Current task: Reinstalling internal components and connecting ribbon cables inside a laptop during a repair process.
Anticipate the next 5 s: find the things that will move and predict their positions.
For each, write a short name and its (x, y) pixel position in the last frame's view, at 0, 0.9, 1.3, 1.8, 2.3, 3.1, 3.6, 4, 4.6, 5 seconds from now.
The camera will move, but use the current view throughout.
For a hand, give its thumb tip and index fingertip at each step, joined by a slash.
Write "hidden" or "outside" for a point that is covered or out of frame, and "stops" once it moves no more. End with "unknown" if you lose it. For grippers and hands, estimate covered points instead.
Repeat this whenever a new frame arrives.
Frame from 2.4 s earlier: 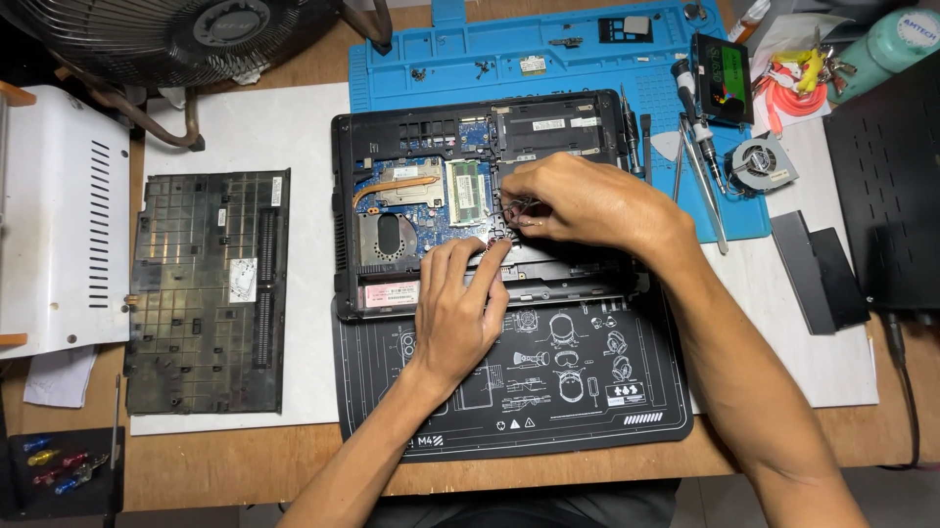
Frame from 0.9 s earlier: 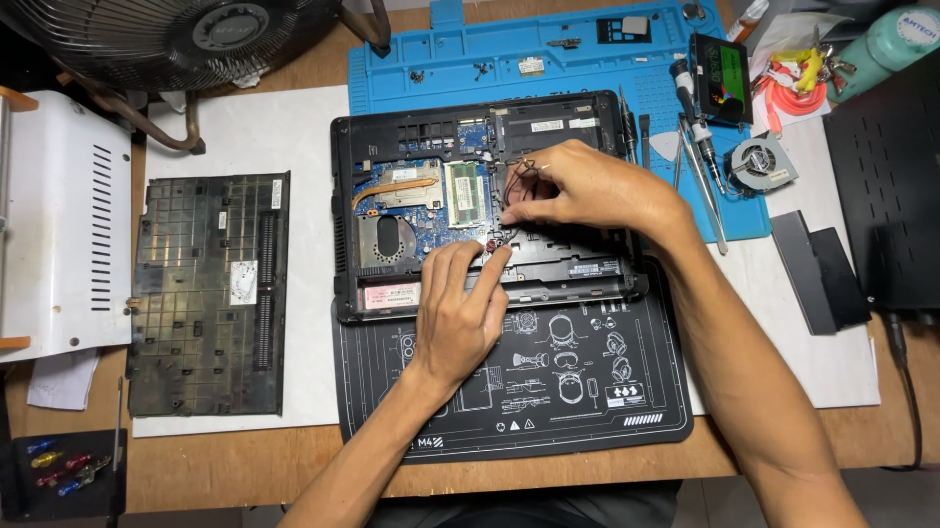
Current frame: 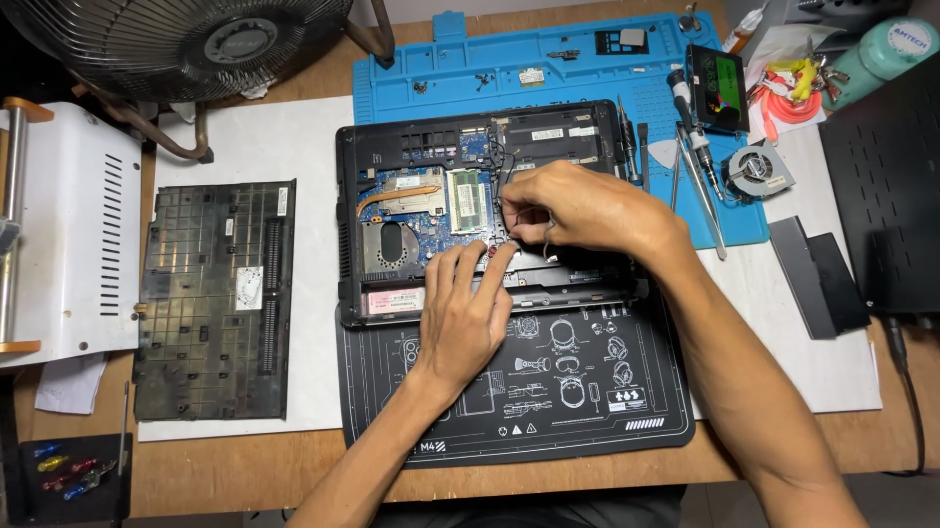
thin black cable with white connector: (514, 224) (516, 225) (518, 214) (519, 216) (520, 197) (517, 182) (513, 183) (505, 180) (522, 185) (517, 192)
left hand: (493, 281)/(511, 248) (498, 283)/(515, 247) (504, 284)/(517, 247) (508, 285)/(516, 248) (503, 285)/(516, 249) (497, 285)/(513, 246) (500, 279)/(512, 244) (522, 255)/(511, 224) (513, 256)/(504, 228) (505, 257)/(507, 233)
right hand: (517, 240)/(521, 234) (512, 233)/(514, 230) (514, 229)/(515, 226) (515, 232)/(513, 228) (517, 218)/(518, 220) (492, 212)/(504, 186) (496, 206)/(497, 198) (494, 205)/(494, 196) (512, 197)/(507, 176) (511, 213)/(513, 198)

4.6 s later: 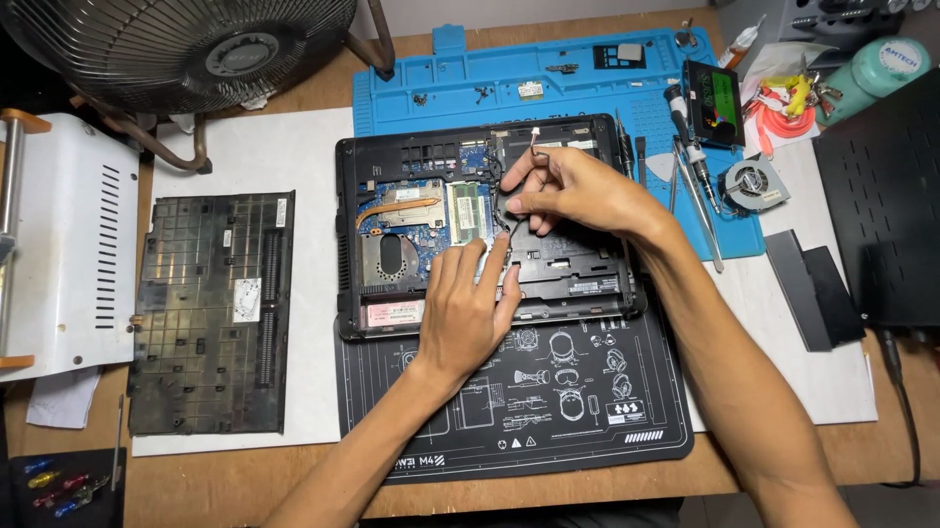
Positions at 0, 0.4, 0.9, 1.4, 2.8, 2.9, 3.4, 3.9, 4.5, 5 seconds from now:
thin black cable with white connector: (521, 198) (516, 205) (505, 202) (504, 200) (510, 194) (508, 195) stops
right hand: (511, 210)/(507, 189) (510, 226)/(513, 211) (499, 214)/(498, 200) (502, 211)/(501, 203) (505, 207)/(519, 206) (504, 208)/(518, 205) (509, 203)/(514, 201) stops

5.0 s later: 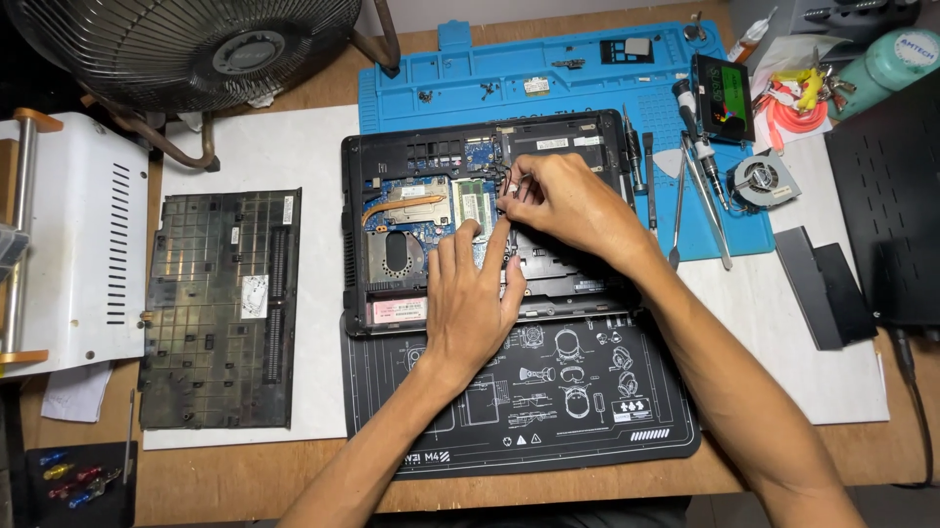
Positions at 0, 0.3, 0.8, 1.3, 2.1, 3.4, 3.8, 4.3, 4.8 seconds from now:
left hand: (513, 260)/(506, 224) (512, 260)/(506, 226) (513, 260)/(507, 225) (505, 262)/(507, 236) (507, 267)/(517, 245) (504, 262)/(512, 228) (505, 262)/(510, 226) (508, 259)/(507, 221) (504, 255)/(503, 222)

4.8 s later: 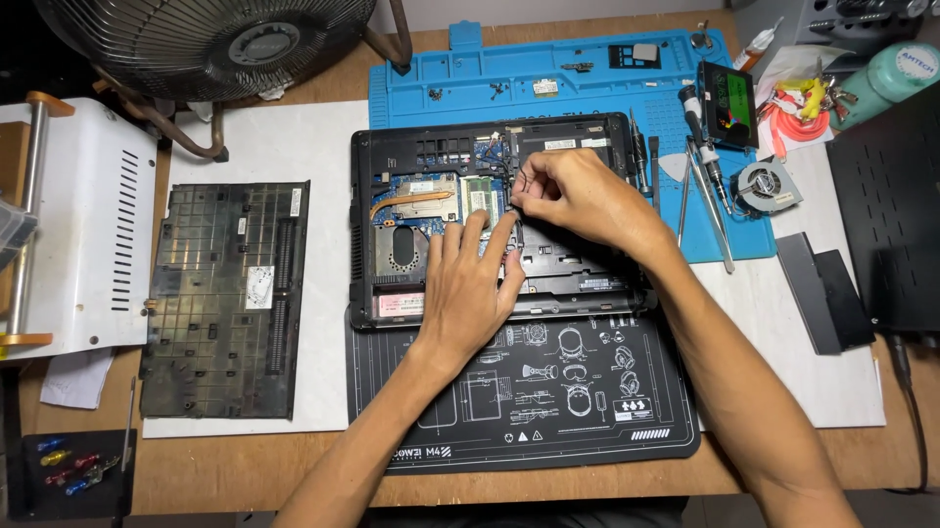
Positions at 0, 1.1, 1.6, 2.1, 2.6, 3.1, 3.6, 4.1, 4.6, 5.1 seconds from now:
thin black cable with white connector: (513, 191) (512, 186) (510, 179) (503, 183) (509, 171) stops
right hand: (520, 206)/(530, 202) (514, 198)/(519, 194) (517, 180)/(517, 181) (500, 188)/(503, 177) (511, 175)/(507, 161) (517, 181)/(514, 175) (509, 171)/(504, 157) (510, 175)/(507, 167) (511, 179)/(507, 167) (519, 181)/(516, 174)

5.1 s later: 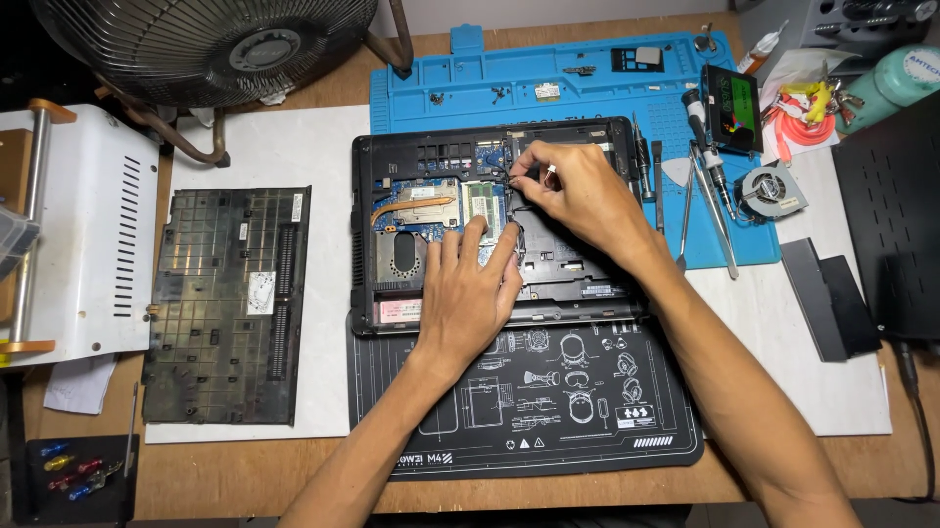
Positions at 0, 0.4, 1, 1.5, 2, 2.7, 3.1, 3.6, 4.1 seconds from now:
left hand: (510, 259)/(515, 232) (510, 259)/(516, 232) (511, 257)/(515, 220) (510, 257)/(515, 216) stops

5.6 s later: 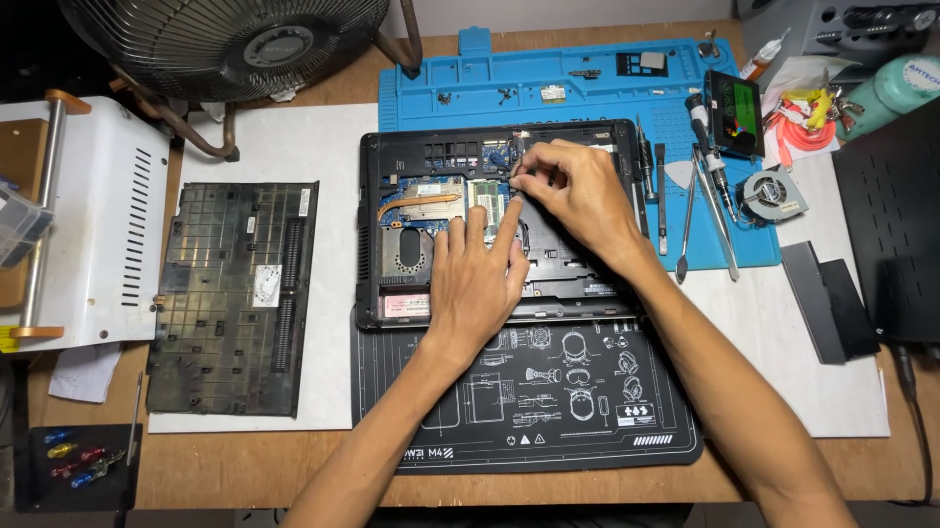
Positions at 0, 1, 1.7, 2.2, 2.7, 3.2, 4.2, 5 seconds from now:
black laptop with exposed motherboard: (504, 224) (504, 224) (504, 224) (504, 224) (504, 224) (504, 224) (505, 228) (460, 251)
thin black cable with white connector: (514, 180) (498, 185) (499, 177) (507, 175) (520, 170) (543, 178) (538, 219) (538, 219)
left hand: (515, 244)/(517, 206) (513, 247)/(516, 206) (513, 247)/(516, 206) (515, 247)/(516, 208) (517, 248)/(517, 211) (527, 269)/(528, 239) (535, 364)/(522, 325) (454, 331)/(390, 306)
right hand: (517, 182)/(519, 177) (520, 191)/(521, 178) (522, 171)/(523, 175) (523, 163)/(517, 166) (528, 157)/(524, 159) (531, 157)/(527, 158) (599, 123)/(593, 121) (571, 138)/(591, 177)

